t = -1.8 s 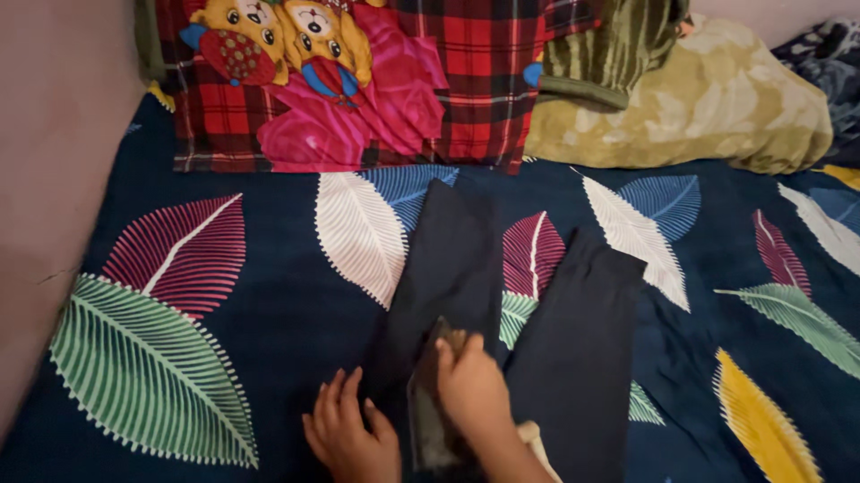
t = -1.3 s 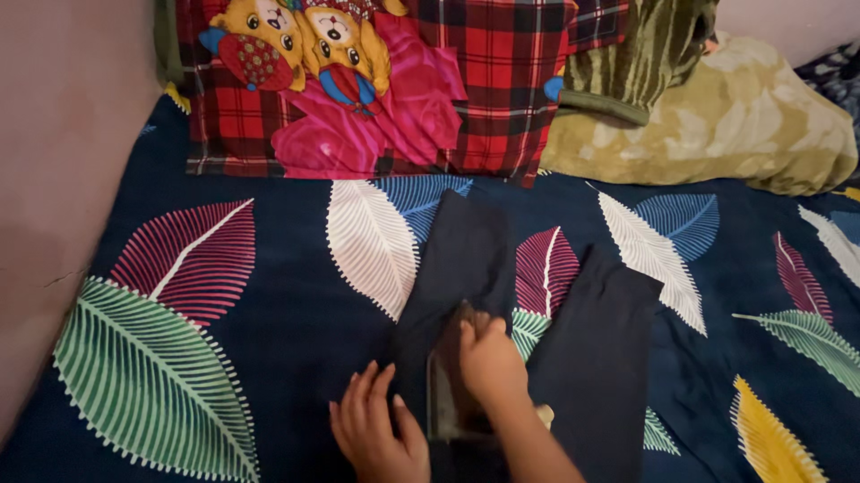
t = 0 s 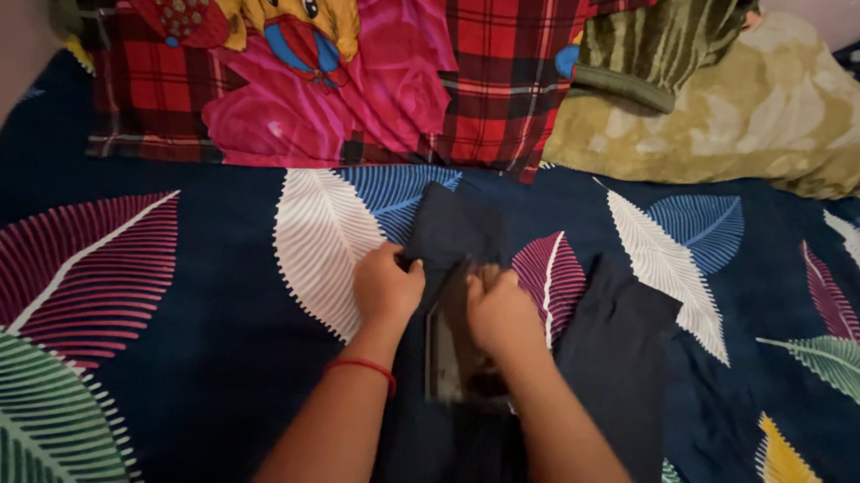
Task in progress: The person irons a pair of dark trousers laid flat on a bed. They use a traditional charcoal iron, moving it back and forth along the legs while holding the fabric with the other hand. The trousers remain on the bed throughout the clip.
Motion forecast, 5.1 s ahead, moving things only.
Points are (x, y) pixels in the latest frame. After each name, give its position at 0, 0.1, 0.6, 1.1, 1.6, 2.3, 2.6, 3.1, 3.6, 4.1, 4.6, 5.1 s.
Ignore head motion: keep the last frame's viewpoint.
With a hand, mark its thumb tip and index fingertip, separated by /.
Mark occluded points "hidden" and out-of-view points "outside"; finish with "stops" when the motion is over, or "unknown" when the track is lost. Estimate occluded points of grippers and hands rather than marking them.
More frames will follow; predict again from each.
dark metal clothes iron: (465, 338) (460, 367) (490, 308) (496, 314) (498, 308) (486, 290) (472, 247) (463, 245) (492, 267) (468, 327) (452, 287) (419, 374)
left hand: (416, 262)/(401, 255) (422, 254)/(395, 233) (424, 260)/(425, 226) (443, 306)/(430, 267) (441, 317)/(419, 275) (469, 380)/(414, 332) (467, 379)/(412, 332) (468, 375)/(409, 334) (464, 377)/(406, 329) (429, 360)/(386, 319) (425, 371)/(370, 321) (412, 401)/(355, 351)
right hand: (474, 280)/(504, 289) (471, 306)/(499, 316) (494, 246)/(515, 254) (502, 253)/(514, 258) (495, 262)/(502, 254) (471, 241)/(499, 241) (460, 194)/(489, 198) (447, 190)/(475, 192) (479, 218)/(494, 216) (465, 263)/(481, 263) (448, 218)/(480, 226) (411, 307)/(443, 317)

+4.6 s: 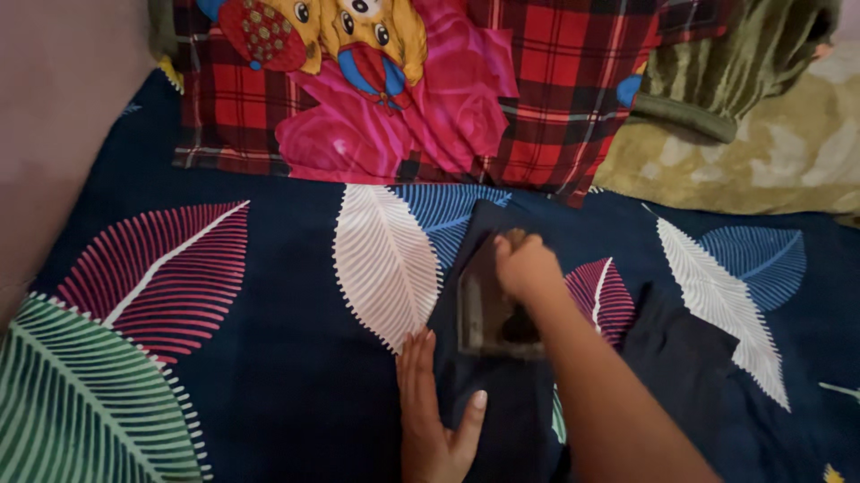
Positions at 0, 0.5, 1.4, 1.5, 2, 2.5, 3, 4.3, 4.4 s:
dark metal clothes iron: (499, 303) (468, 391) (449, 422) (455, 422) (495, 328) (495, 425) (491, 383) outside outside
left hand: (479, 390)/(426, 336) (468, 420)/(415, 366) (401, 439)/(351, 398) (414, 448)/(361, 399) (457, 454)/(402, 404) (436, 445)/(387, 395) (410, 431)/(384, 389) (462, 384)/(423, 326) (470, 385)/(429, 325)
right hand: (499, 234)/(529, 244) (464, 324)/(493, 335) (453, 352)/(482, 367) (465, 350)/(492, 367) (501, 262)/(530, 274) (499, 360)/(520, 364) (498, 317)/(525, 326) (415, 425)/(443, 408) (419, 452)/(442, 436)

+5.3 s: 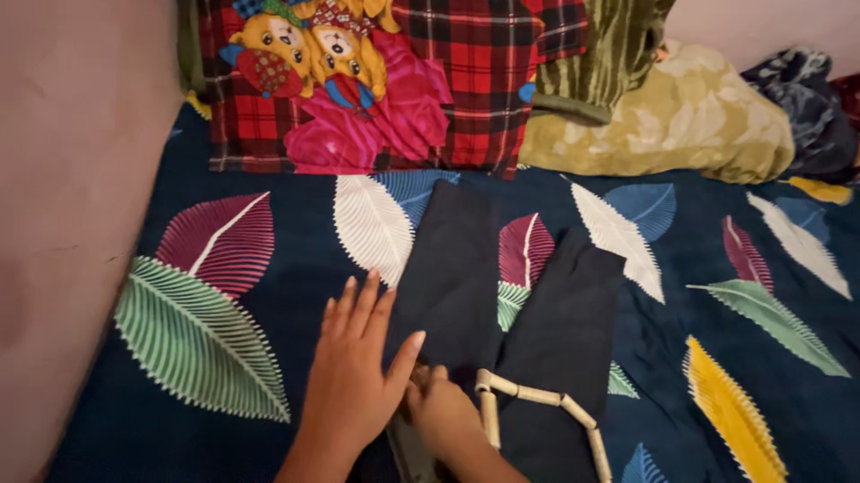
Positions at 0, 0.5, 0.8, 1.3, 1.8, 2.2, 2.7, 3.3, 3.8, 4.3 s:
dark metal clothes iron: (423, 437) (426, 417) (435, 453) (442, 398) (477, 435) (492, 475) (428, 455) (513, 471) (619, 476) (539, 402)
left hand: (416, 338)/(386, 292) (441, 375)/(416, 321) (461, 381)/(433, 326) (457, 370)/(429, 315) (458, 371)/(431, 320) (461, 371)/(433, 322) (453, 364)/(425, 317) (460, 392)/(441, 352) (487, 401)/(463, 362) (477, 406)/(458, 365)
right hand: (405, 392)/(419, 374) (400, 349)/(414, 342) (417, 407)/(427, 386) (416, 348)/(427, 332) (466, 391)/(477, 384) (487, 461)/(513, 413) (404, 415)/(415, 397) (523, 447)/(535, 428) (630, 440)/(657, 445) (542, 351)/(563, 359)

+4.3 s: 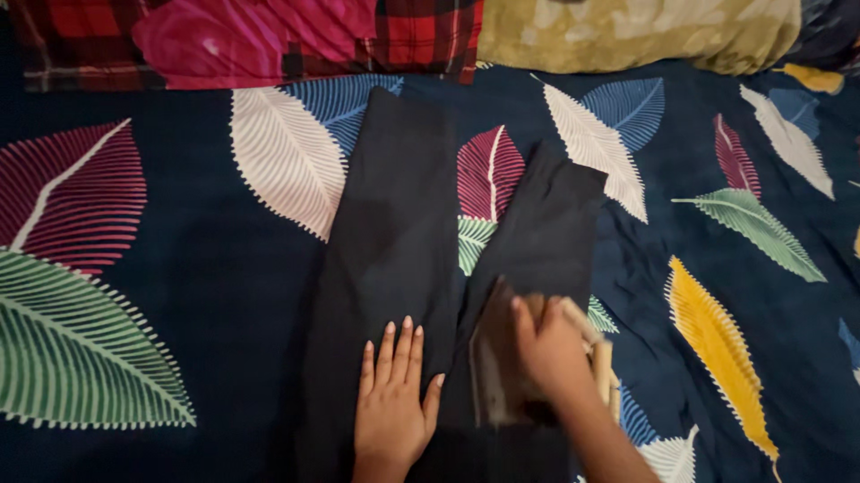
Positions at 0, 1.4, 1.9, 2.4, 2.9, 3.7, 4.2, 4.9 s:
dark metal clothes iron: (513, 360) (574, 364) (562, 366) (560, 296) (561, 361) (549, 336) (516, 284) (504, 355)
left hand: (439, 375)/(415, 328) (438, 383)/(413, 337) (439, 382)/(412, 335) (442, 386)/(410, 336) (453, 382)/(403, 326) (457, 373)/(407, 315) (447, 360)/(409, 321) (451, 363)/(410, 323)
right hand: (517, 302)/(541, 308) (585, 316)/(608, 322) (565, 311)/(591, 316) (566, 239)/(588, 254) (566, 307)/(585, 319) (551, 282)/(571, 297) (516, 225)/(539, 241) (500, 311)/(524, 324)

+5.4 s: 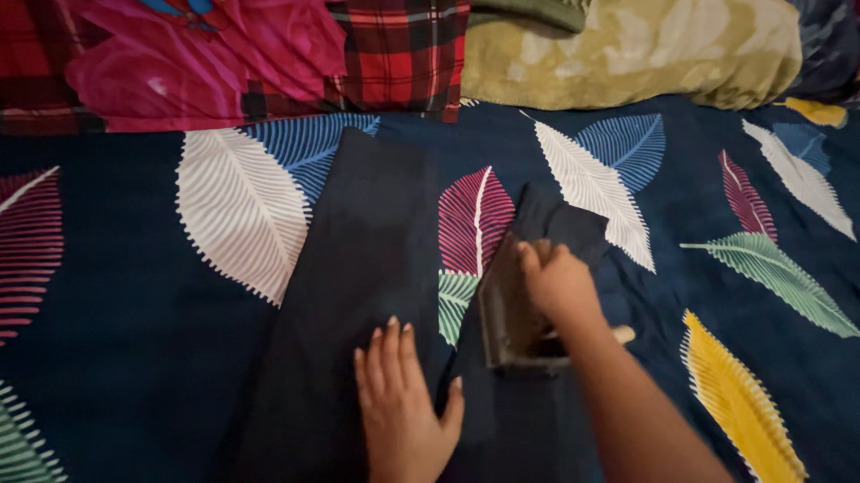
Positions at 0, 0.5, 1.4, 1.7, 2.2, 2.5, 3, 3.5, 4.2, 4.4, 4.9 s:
dark metal clothes iron: (520, 309) (545, 369) (586, 350) (598, 289) (588, 340) (577, 443) (553, 409) (511, 441) (502, 402) (488, 447) (471, 428)
left hand: (456, 379)/(402, 326) (465, 371)/(406, 331) (464, 374)/(405, 327) (460, 372)/(405, 324) (458, 364)/(403, 317) (455, 366)/(402, 322) (454, 370)/(396, 324) (427, 384)/(384, 329) (416, 377)/(386, 329) (414, 378)/(384, 330) (398, 397)/(378, 350)
right hand: (525, 247)/(551, 261) (553, 323)/(578, 338) (594, 293)/(607, 301) (603, 235)/(622, 248) (597, 285)/(619, 296) (585, 400)/(609, 406) (561, 342)/(583, 359) (522, 440)/(542, 407) (499, 339)/(521, 351) (481, 439)/(513, 422) (449, 363)/(477, 372)

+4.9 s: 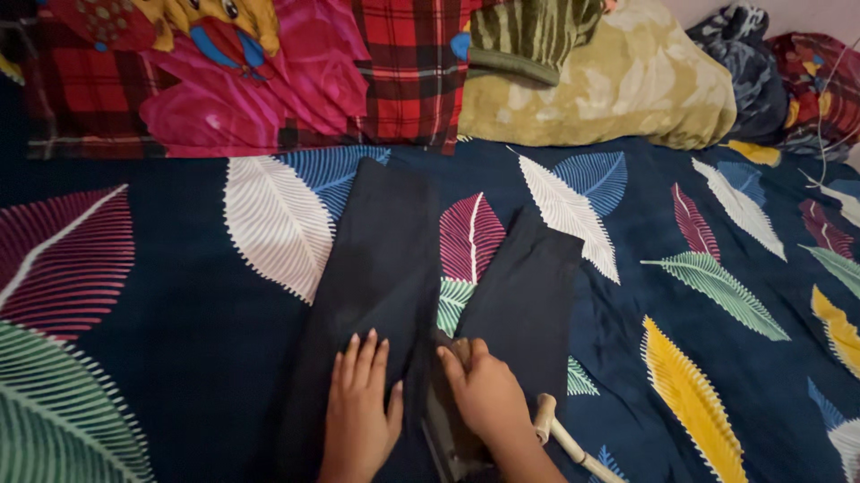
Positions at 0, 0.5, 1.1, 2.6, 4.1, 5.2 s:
dark metal clothes iron: (462, 408) (477, 461) (440, 443) (382, 442) (334, 371) (386, 332)
left hand: (399, 383)/(382, 342) (401, 424)/(369, 368) (352, 405)/(345, 370) (289, 361)/(309, 351) (271, 277)/(290, 256) (315, 295)/(311, 265)
right hand: (444, 351)/(467, 362) (477, 465)/(503, 436) (426, 402)/(458, 399) (374, 399)/(405, 401) (316, 308)/(351, 320) (381, 281)/(410, 296)

